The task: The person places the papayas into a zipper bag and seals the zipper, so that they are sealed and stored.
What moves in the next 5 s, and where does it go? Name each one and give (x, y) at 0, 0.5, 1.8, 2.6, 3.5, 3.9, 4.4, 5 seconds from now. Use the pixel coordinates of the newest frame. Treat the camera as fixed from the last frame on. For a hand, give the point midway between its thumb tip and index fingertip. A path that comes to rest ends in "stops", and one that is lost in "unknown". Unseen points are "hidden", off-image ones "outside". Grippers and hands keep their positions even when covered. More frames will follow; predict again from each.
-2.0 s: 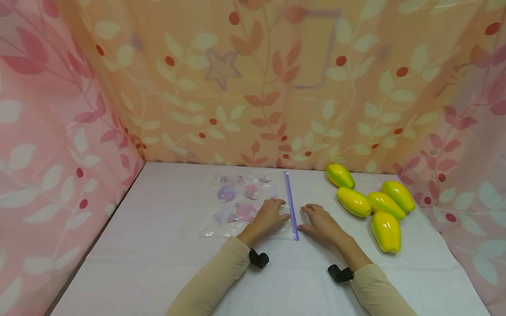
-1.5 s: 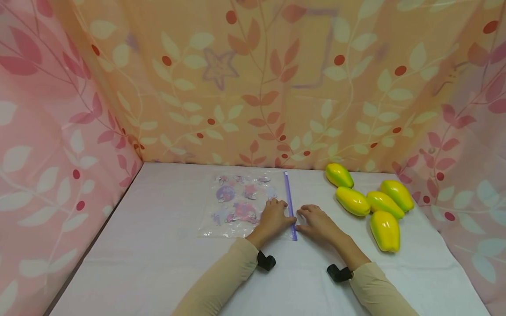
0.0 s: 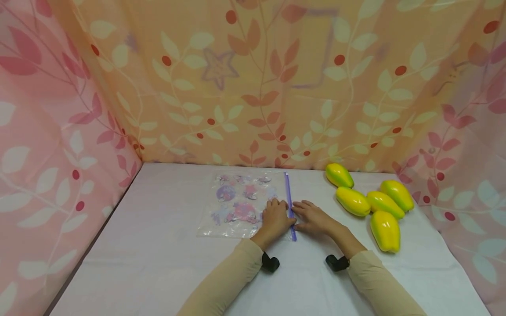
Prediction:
left hand: (291, 216) (291, 219) (284, 215) stops
right hand: (292, 219) (292, 219) (291, 220) (291, 220) (321, 195) (337, 191) (358, 197) (378, 211)

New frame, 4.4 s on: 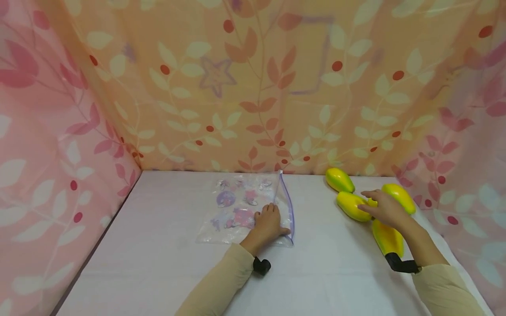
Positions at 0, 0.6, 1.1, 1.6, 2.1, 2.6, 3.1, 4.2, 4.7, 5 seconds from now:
yellow-green papaya: (387, 238) (387, 238) (386, 238) (387, 239) (385, 239) (384, 240) (384, 241) (377, 237) (364, 225) (358, 218)
right hand: (359, 202) (380, 216) (385, 229) (393, 238) (392, 239) (391, 240) (388, 241) (380, 237) (366, 224) (360, 217)

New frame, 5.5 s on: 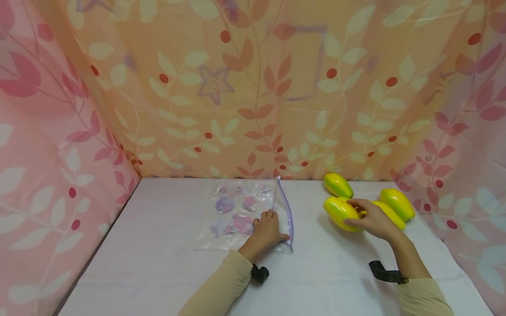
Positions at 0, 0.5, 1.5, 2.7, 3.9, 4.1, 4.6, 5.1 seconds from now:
yellow-green papaya: (343, 214) (328, 209) (303, 204) (291, 203) (290, 201) (290, 201) (290, 202) (281, 199)
left hand: (281, 227) (281, 227) (281, 227) (284, 223) (279, 212) (278, 217) (280, 222) (285, 215)
right hand: (345, 212) (329, 207) (303, 203) (292, 201) (291, 200) (291, 201) (292, 202) (287, 203)

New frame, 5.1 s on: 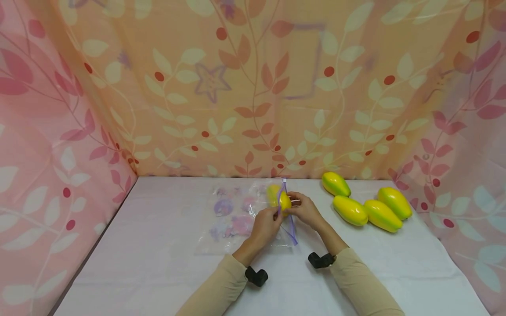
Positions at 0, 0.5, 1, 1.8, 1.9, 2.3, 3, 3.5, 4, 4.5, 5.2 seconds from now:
yellow-green papaya: (278, 198) (271, 196) stops
yellow-green papaya: (350, 211) (350, 211) (350, 211) (350, 211) (348, 210) (349, 210) (350, 210) (349, 209) (349, 209) (349, 210) (338, 208)
right hand: (285, 202) (283, 202) (300, 198) (336, 198) (339, 199) (347, 205) (350, 209) (350, 209) (349, 208) (350, 210) (339, 207)

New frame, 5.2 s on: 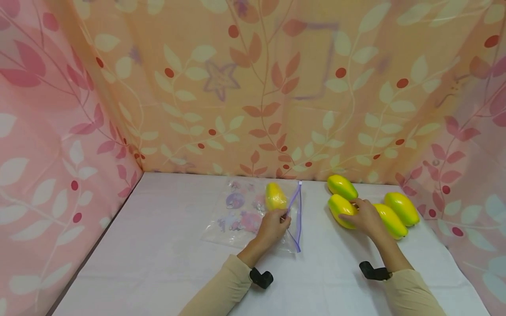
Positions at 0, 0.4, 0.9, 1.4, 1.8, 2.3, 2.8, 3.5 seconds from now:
yellow-green papaya: (344, 212) (335, 210) (324, 208) (315, 207) (307, 207) (301, 204) (298, 202) (290, 197)
right hand: (345, 211) (337, 208) (326, 204) (316, 204) (308, 204) (304, 200) (302, 198) (297, 201)

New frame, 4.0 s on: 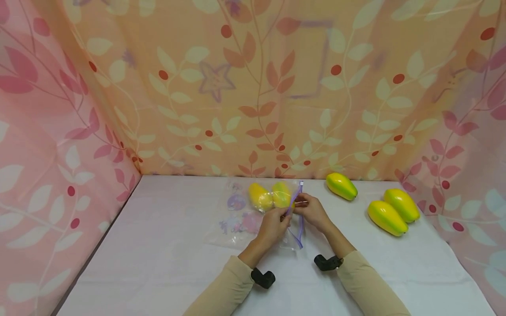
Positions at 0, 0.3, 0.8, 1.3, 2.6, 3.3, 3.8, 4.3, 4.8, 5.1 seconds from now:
yellow-green papaya: (342, 186) (342, 186) (342, 186) (339, 184) (340, 186) (341, 186) (341, 186) (338, 190) (334, 192) (332, 194)
right hand: (292, 203) (296, 201) (312, 191) (327, 180) (340, 180) (341, 182) (340, 182) (336, 184) (337, 187) (335, 189)

